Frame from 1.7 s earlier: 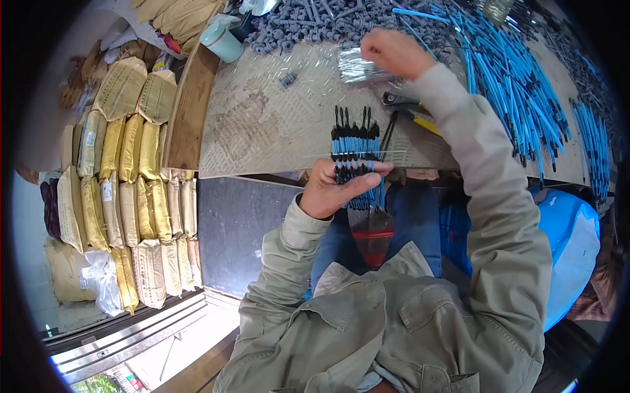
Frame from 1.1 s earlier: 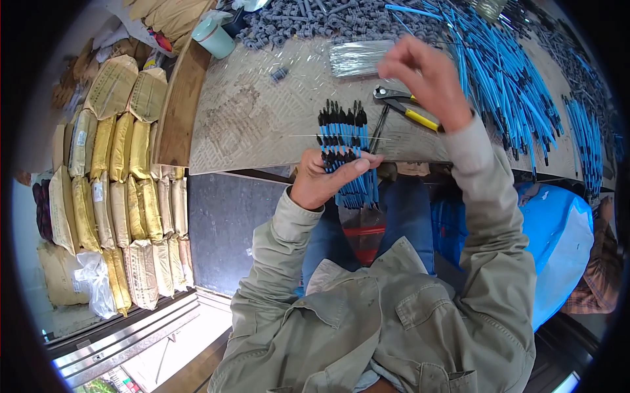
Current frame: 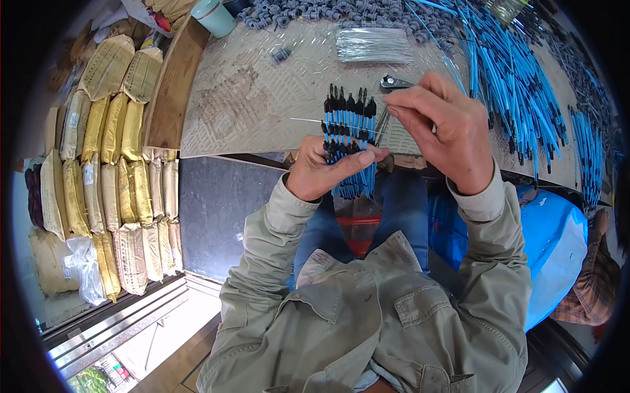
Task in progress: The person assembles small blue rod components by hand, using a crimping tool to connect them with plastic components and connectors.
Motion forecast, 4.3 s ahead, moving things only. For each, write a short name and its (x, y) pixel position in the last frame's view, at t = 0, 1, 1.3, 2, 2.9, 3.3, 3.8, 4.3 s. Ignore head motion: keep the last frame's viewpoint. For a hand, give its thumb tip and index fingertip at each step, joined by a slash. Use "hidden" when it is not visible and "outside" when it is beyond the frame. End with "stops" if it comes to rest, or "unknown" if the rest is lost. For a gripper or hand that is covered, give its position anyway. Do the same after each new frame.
bundle of blue rods with black connectors: (350, 140) (350, 140) (350, 139) (347, 139) (344, 142) (348, 146) (343, 147) (334, 158)
thin metal wire: hidden (384, 105) (379, 105) (366, 104) (349, 104) (345, 110) (338, 112) (335, 128)
left hand: (370, 160)/(378, 152) (367, 159)/(375, 149) (368, 159)/(377, 148) (367, 162)/(377, 152) (364, 167)/(373, 150) (362, 172)/(371, 154) (360, 176)/(369, 156) (344, 184)/(358, 169)
right hand: (404, 109)/(395, 93) (394, 109)/(381, 99) (390, 113)/(381, 107) (371, 120)/(363, 101) (362, 112)/(351, 99) (360, 121)/(347, 107) (350, 126)/(342, 112) (344, 146)/(324, 129)

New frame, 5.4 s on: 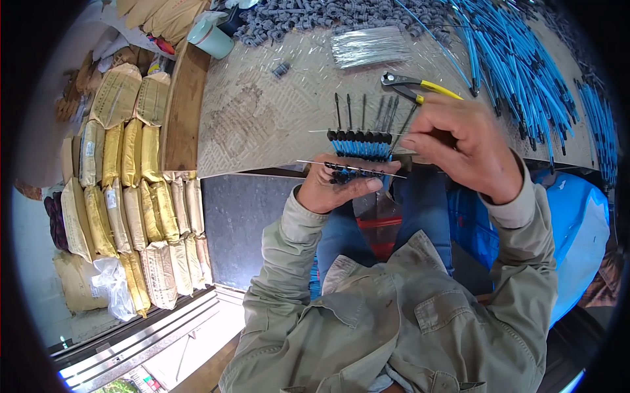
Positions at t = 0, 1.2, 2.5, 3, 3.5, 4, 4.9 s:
bundle of blue rods with black connectors: (360, 153) (361, 175) (367, 180) (369, 180) (367, 183) (365, 185) (376, 185)
thin metal wire: (360, 133) (371, 188) (372, 197) (374, 194) (374, 197) (366, 206) (391, 204)
left hand: (380, 186)/(390, 166) (367, 229)/(383, 186) (350, 162)/(381, 139) (348, 170)/(380, 138) (352, 159)/(382, 137) (350, 162)/(378, 138) (345, 181)/(383, 137)
right hand: (411, 138)/(421, 138) (367, 159)/(345, 139) (374, 47)/(374, 44) (379, 40)/(381, 37) (419, 103)/(412, 97) (398, 99)/(392, 96) (378, 96)/(377, 92)

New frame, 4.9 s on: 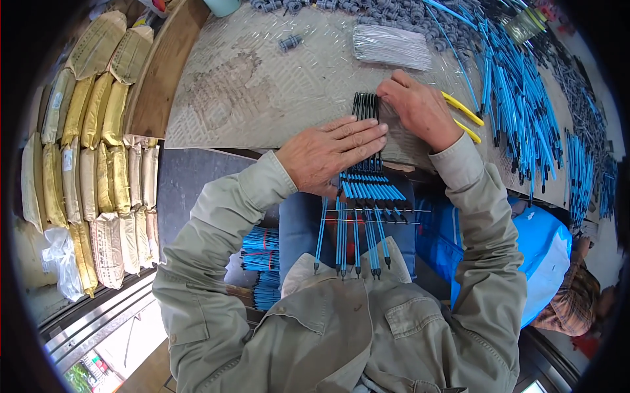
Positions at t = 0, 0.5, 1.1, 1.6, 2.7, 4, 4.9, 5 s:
bundle of blue rods with black connectors: (366, 187) (367, 186) (358, 195) (363, 204) (353, 188) (394, 235) (391, 269) (391, 269)
gray plastic hub: (289, 43) (289, 43) (289, 43) (289, 43) (289, 43) (278, 43) (380, 241) (382, 240)
thin metal wire: (379, 209) (381, 211) (374, 186) (376, 153) (369, 130) (410, 197) (410, 231) (410, 231)
left hand: (330, 176)/(384, 140) (331, 186)/(383, 137) (355, 206)/(383, 145) (361, 183)/(384, 137) (356, 166)/(362, 134) (286, 50)/(284, 34) (359, 222)/(371, 201) (360, 223)/(371, 201)
right hand: (386, 95)/(386, 92) (395, 100)/(395, 94) (386, 264)/(392, 237) (363, 210)/(372, 196) (344, 172)/(338, 151) (390, 221)/(377, 214) (384, 259)/(373, 252) (385, 258)/(373, 252)

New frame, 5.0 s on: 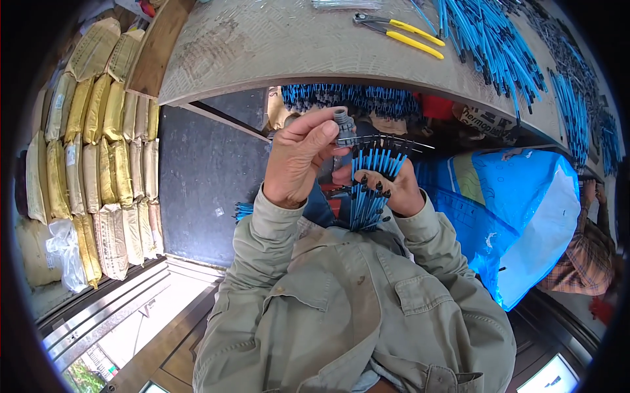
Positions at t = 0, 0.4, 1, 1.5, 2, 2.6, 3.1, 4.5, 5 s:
bundle of blue rods with black connectors: (372, 185) (375, 178) (374, 169) (376, 170) (371, 171) (377, 177) (370, 181) (368, 184) (366, 199)
gray plastic hub: (344, 127) (353, 121) (362, 110) (364, 114) (360, 122) (377, 134) (372, 145) (365, 160) (361, 172)
left hand: (324, 122)/(337, 109) (335, 123)/(344, 108) (351, 146)/(343, 112) (356, 151)/(341, 116) (343, 145)/(338, 122) (351, 156)/(349, 127) (338, 156)/(345, 130) (327, 169)/(349, 147) (332, 178)/(348, 158)
right hand: (363, 171)/(349, 166) (365, 165)/(351, 158) (361, 165)/(358, 165) (358, 168)/(354, 162) (359, 171)/(350, 153) (361, 174)/(367, 147) (357, 175)/(360, 158) (363, 170)/(355, 162) (363, 190)/(356, 176)

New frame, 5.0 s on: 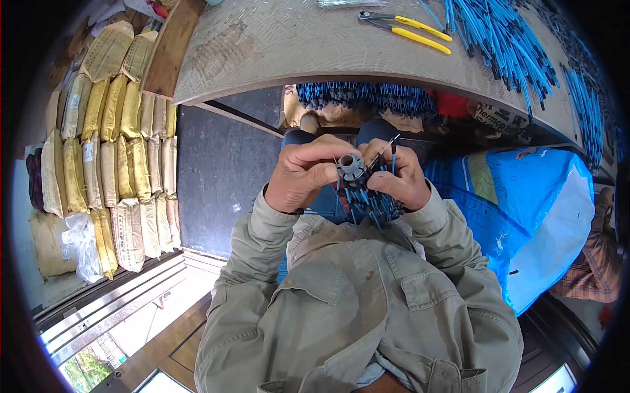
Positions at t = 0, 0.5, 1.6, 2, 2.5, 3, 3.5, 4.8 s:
bundle of blue rods with black connectors: (370, 195) (370, 195) (357, 159) (356, 161) (359, 167) (366, 155) (377, 157) (354, 163)
gray plastic hub: (349, 166) (356, 172) (335, 132) (334, 131) (325, 131) (336, 108) (342, 95) (331, 133)
left hand: (335, 174)/(353, 154) (336, 176)/(361, 157) (337, 144)/(337, 122) (339, 140)/(342, 118) (320, 140)/(326, 118) (343, 119)/(338, 101) (349, 103)/(344, 87) (336, 143)/(334, 119)
right hand: (367, 186)/(361, 172) (374, 185)/(359, 175) (355, 157)/(360, 147) (352, 159)/(353, 143) (359, 163)/(357, 133) (372, 163)/(374, 136) (381, 226)/(361, 223) (371, 154)/(358, 133)

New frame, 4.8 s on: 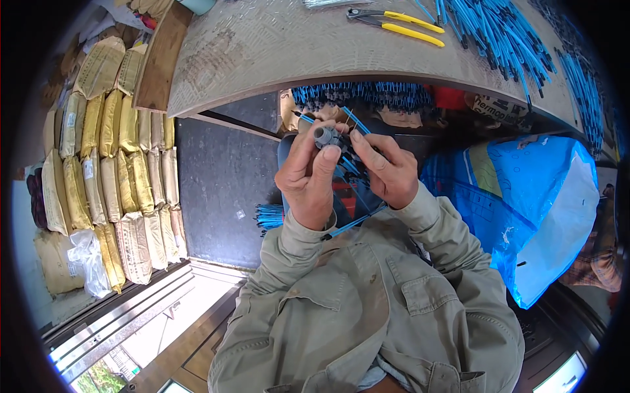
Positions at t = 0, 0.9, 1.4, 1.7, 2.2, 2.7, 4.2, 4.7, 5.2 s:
bundle of blue rods with black connectors: (352, 167) (346, 174) (348, 181) (364, 186) (382, 190) (271, 214) (271, 204) (253, 203) (267, 204)
gray plastic hub: (327, 139) (308, 166) (311, 169) (333, 183) (358, 189) (216, 220) (271, 217) (248, 219) (257, 221)
yellow-handled pliers: (392, 23) (392, 23) (392, 23) (392, 23) (392, 23) (392, 23) (328, 185) (307, 196) (315, 174)
left hand: (332, 149)/(329, 124) (314, 186)/(322, 150) (308, 187)/(325, 153) (356, 193)/(345, 163) (384, 185)/(374, 170) (253, 199)/(231, 196) (290, 207)/(269, 198) (271, 204)/(250, 200) (279, 212)/(258, 201)
right hand: (370, 156)/(354, 137) (350, 188)/(350, 174) (356, 187)/(346, 166) (368, 193)/(361, 175) (392, 195)/(393, 182) (408, 51)/(414, 47) (362, 169)/(347, 162) (346, 188)/(330, 178) (307, 140)/(298, 146)

